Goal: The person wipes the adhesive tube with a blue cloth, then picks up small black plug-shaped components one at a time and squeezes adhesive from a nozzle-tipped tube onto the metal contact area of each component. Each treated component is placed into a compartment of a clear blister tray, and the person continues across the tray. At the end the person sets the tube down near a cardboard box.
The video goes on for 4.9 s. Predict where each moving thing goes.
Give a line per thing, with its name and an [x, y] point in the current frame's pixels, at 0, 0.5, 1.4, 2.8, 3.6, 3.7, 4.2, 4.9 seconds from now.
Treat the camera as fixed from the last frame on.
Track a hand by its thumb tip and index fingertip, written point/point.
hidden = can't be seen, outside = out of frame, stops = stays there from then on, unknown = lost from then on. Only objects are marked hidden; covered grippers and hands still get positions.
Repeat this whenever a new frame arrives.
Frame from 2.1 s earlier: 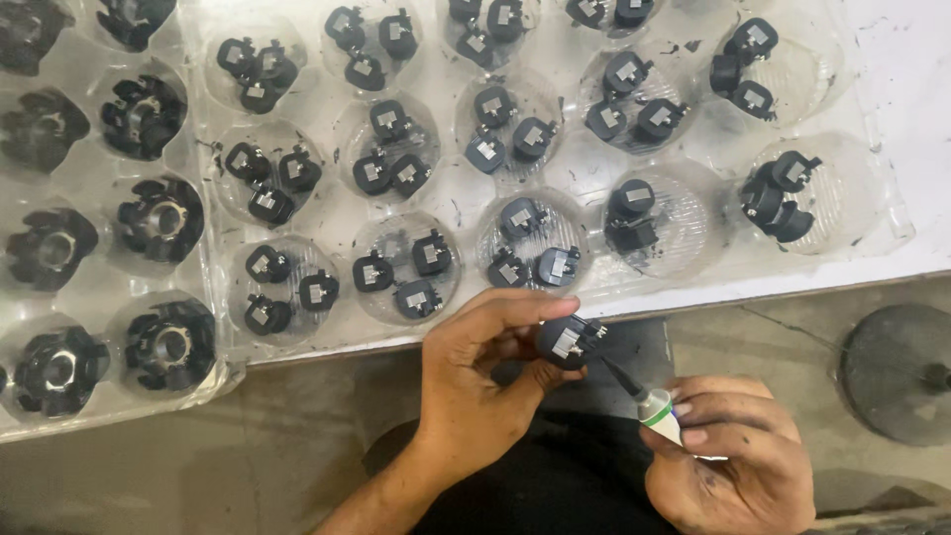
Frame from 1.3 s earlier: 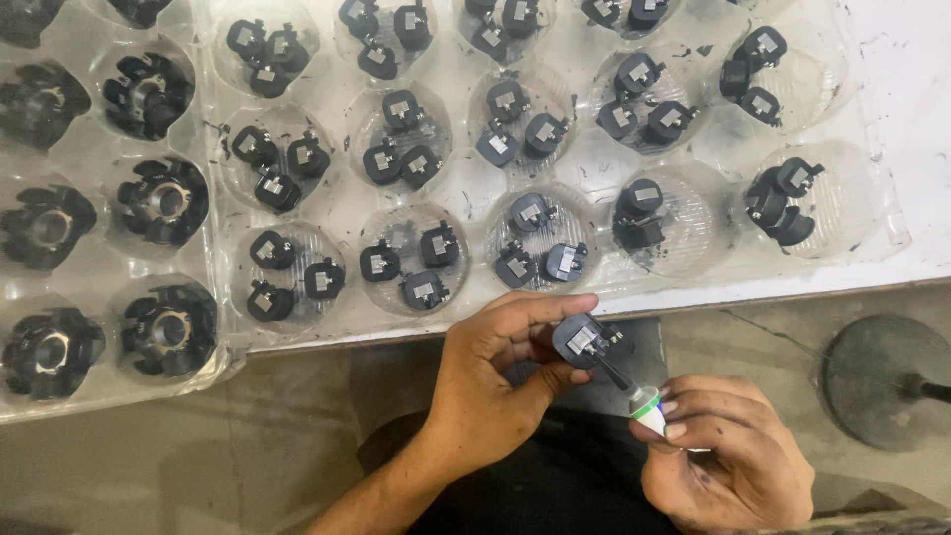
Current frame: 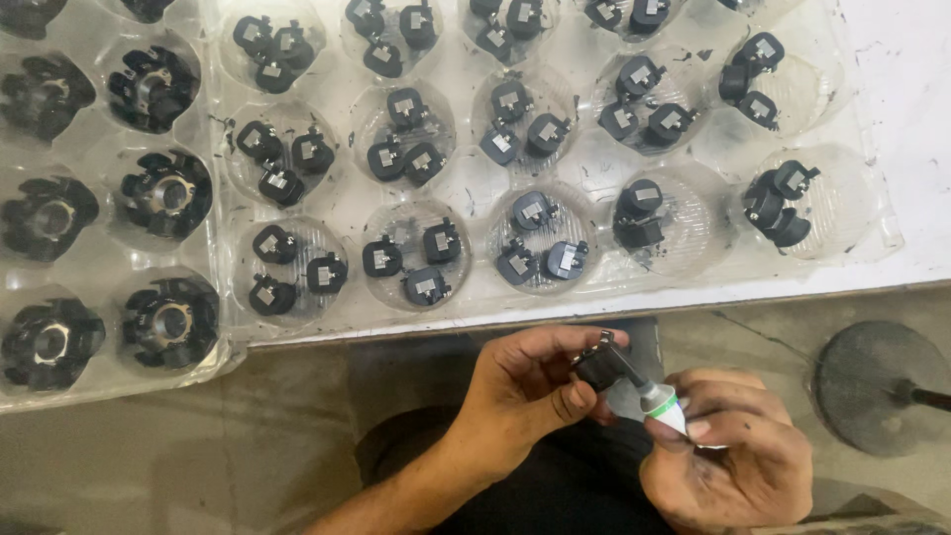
adhesive tube with nozzle: [661, 404] [651, 407] [764, 440] [652, 413] [645, 404] [645, 405] [635, 406] [659, 417]
small black plug-shaped component: [597, 364] [587, 365] [696, 233] [688, 239] stops
small black plug-shaped component: [642, 196] [642, 196] hidden [568, 321] [579, 333] [581, 334] [572, 326] [587, 364]
left hand: [584, 391]/[602, 340] [566, 375]/[599, 345] [667, 255]/[685, 214] [582, 347]/[571, 285] [573, 365]/[586, 300] [574, 364]/[587, 301] [579, 363]/[586, 295] [567, 381]/[596, 339]
right hand: [654, 405]/[715, 416] [645, 414]/[696, 420] [767, 440]/[811, 465] [640, 411]/[698, 430] [654, 405]/[686, 414] [656, 410]/[686, 417] [649, 410]/[679, 418] [647, 423]/[693, 442]

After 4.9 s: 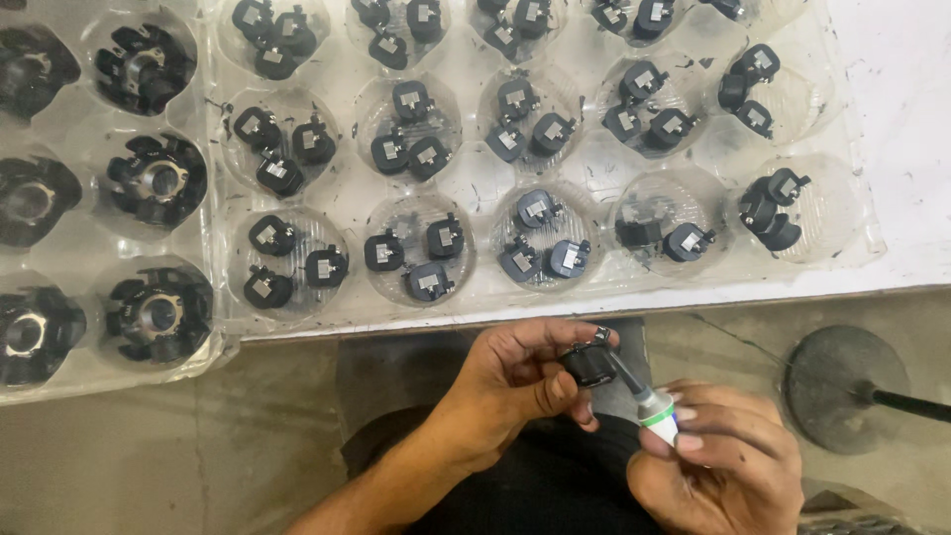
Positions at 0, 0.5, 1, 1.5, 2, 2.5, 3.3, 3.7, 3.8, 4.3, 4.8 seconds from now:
adhesive tube with nozzle: [657, 413] [647, 407] [641, 405] [721, 422] [743, 430] [753, 407] [636, 400] [627, 396] [628, 396] [624, 399] [616, 399]
small black plug-shaped component: [588, 361] [588, 367] [585, 362] [642, 191] [655, 198] [666, 192] stops
small black plug-shaped component: [639, 233] [639, 233] [639, 233] [639, 233] [639, 233] [651, 234] [560, 328] stops
left hand: [568, 378]/[596, 337] [573, 378]/[602, 343] [559, 364]/[602, 343] [616, 222]/[642, 169] [636, 182]/[653, 176] [647, 257]/[629, 231] [562, 343]/[563, 296] [560, 357]/[575, 290] [562, 359]/[578, 292] [564, 360]/[578, 291] [571, 366]/[580, 303]
right hand: [643, 419]/[690, 437] [634, 415]/[677, 427] [639, 410]/[680, 417] [731, 423]/[764, 441] [757, 434]/[796, 449] [741, 399]/[794, 428] [623, 395]/[668, 409] [626, 396]/[663, 403] [627, 397]/[662, 404] [629, 397]/[655, 407] [618, 398]/[653, 406]

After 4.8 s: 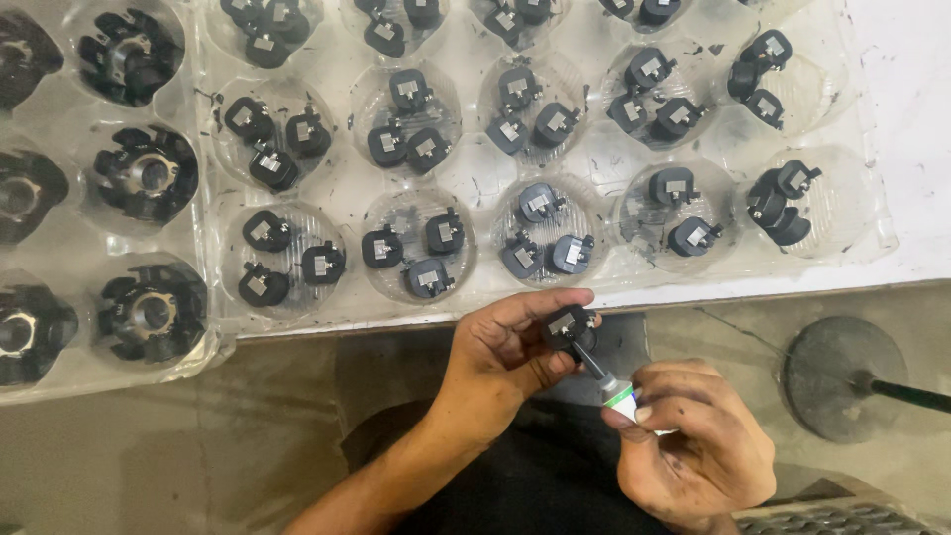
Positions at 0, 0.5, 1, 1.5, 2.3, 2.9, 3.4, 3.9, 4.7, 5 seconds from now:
adhesive tube with nozzle: [620, 397] [636, 395] [626, 397] [691, 401] [782, 404] [810, 406] [836, 426] [659, 431] [622, 432] [617, 433]
small black plug-shaped component: [568, 328] [582, 352] [572, 351] [577, 308] [644, 224] hidden hidden [647, 234] stops
small black plug-shaped component: [794, 178] [794, 178] [794, 178] [794, 178] [794, 178] [794, 178] [830, 179] [584, 343] [564, 357] [560, 353]
left hand: [574, 363]/[582, 299] [568, 373]/[590, 328] [554, 356]/[595, 336] [577, 335]/[583, 271] [647, 253]/[612, 217] [776, 216]/[757, 179] [799, 185]/[820, 158] [586, 363]/[601, 305] [544, 382]/[580, 321] [544, 380]/[576, 320]
right hand: [621, 396]/[657, 404] [631, 389]/[673, 402] [630, 389]/[660, 403] [677, 395]/[727, 410] [775, 394]/[819, 421] [791, 391]/[848, 396] [823, 417]/[845, 412] [634, 421]/[670, 411] [614, 420]/[624, 408] [605, 420]/[619, 411]

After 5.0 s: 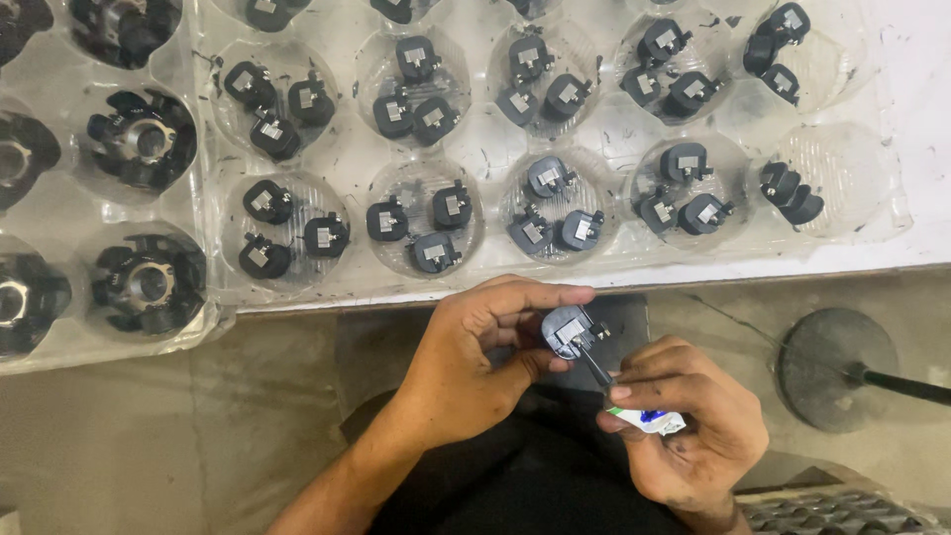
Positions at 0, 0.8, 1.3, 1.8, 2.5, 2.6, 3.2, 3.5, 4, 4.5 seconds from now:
adhesive tube with nozzle: [624, 410] [639, 404] [636, 414] [633, 420] [746, 437] [774, 440] [744, 426] [733, 414] [737, 411] [682, 419]
small black plug-shaped component: [568, 330] [572, 336] [583, 363] [581, 363] [658, 281] [727, 221] [835, 180] stops
small black plug-shaped component: [780, 184] [780, 184] [780, 184] [780, 184] [780, 184] [780, 184] [752, 192] [742, 195] [802, 159] [588, 327]
left hand: [549, 358]/[584, 297] [572, 366]/[587, 306] [565, 382]/[589, 342] [567, 376]/[597, 346] [636, 315]/[644, 247] [690, 261]/[698, 197] [799, 210]/[781, 160] [733, 196]/[742, 163] [796, 194]/[799, 156] [602, 361]/[597, 269]
right hand: [612, 398]/[626, 388] [618, 397]/[646, 384] [614, 403]/[646, 393] [615, 408]/[640, 399] [730, 435]/[756, 419] [755, 440]/[779, 425] [731, 423]/[752, 409] [716, 413]/[741, 399] [710, 406]/[746, 396] [659, 416]/[695, 400]

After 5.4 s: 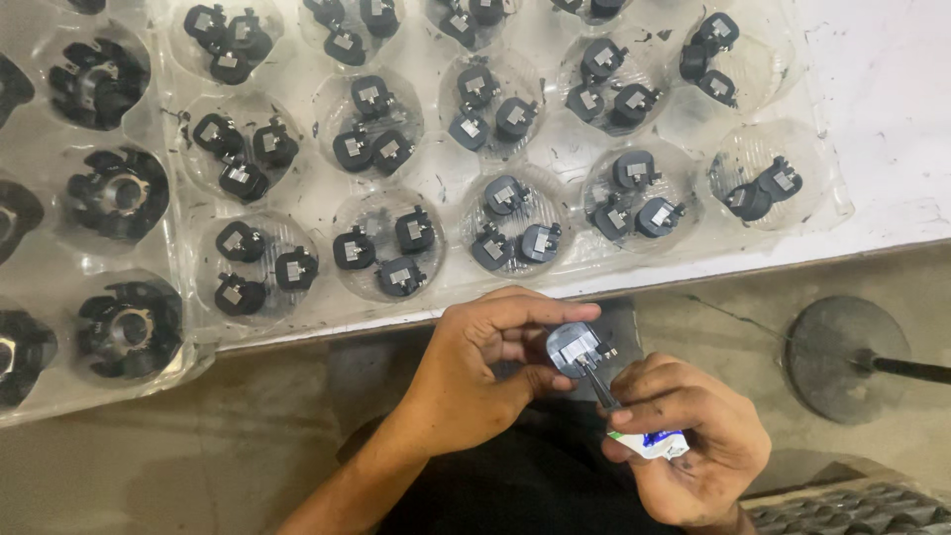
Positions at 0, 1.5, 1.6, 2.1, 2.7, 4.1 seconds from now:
adhesive tube with nozzle: [626, 432] [631, 436] [627, 431] [738, 423] [749, 418] [657, 429]
small black plug-shaped component: [574, 348] [580, 375] [578, 371] [683, 186] hidden [746, 151]
small black plug-shaped component: [749, 201] [749, 201] [749, 201] [749, 201] [749, 201] [581, 335]
left hand: [554, 375]/[592, 318] [561, 381]/[599, 361] [559, 375]/[600, 357] [671, 225]/[691, 164] [705, 168]/[701, 158] [577, 352]/[599, 299]
right hand: [632, 430]/[627, 413] [631, 430]/[634, 416] [632, 427]/[633, 412] [731, 429]/[732, 413] [746, 422]/[745, 405] [638, 434]/[653, 414]

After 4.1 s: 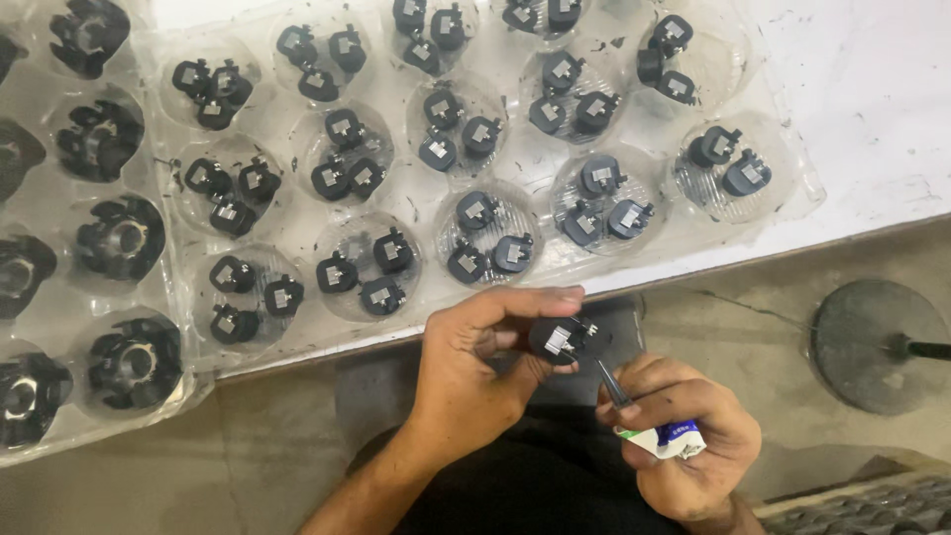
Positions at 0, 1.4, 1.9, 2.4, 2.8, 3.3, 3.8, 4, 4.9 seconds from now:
adhesive tube with nozzle: [640, 429] [622, 436] [664, 431] [642, 439] [637, 440] [771, 401] [781, 400] [773, 390] [746, 387]
small black plug-shaped component: [557, 340] [568, 346] [585, 370] [579, 385] [576, 381] [627, 257] [719, 190] [717, 200] [717, 200]
small black plug-shaped component: [672, 33] [672, 33] [672, 33] [672, 33] [672, 33] [672, 33] [672, 33] [672, 33] [723, 6]
left hand: [558, 358]/[571, 304] [571, 380]/[581, 317] [578, 396]/[598, 346] [569, 405]/[599, 371] [559, 392]/[598, 376] [623, 298]/[623, 231] [721, 209]/[688, 165] [697, 195]/[647, 159] [727, 31]/outside
right hand: [622, 436]/[635, 415] [620, 428]/[615, 418] [654, 446]/[657, 416] [635, 436]/[640, 423] [624, 436]/[633, 429] [792, 414]/[766, 395] [806, 411]/[778, 394] [794, 402]/[769, 382] [721, 386]/[733, 369]

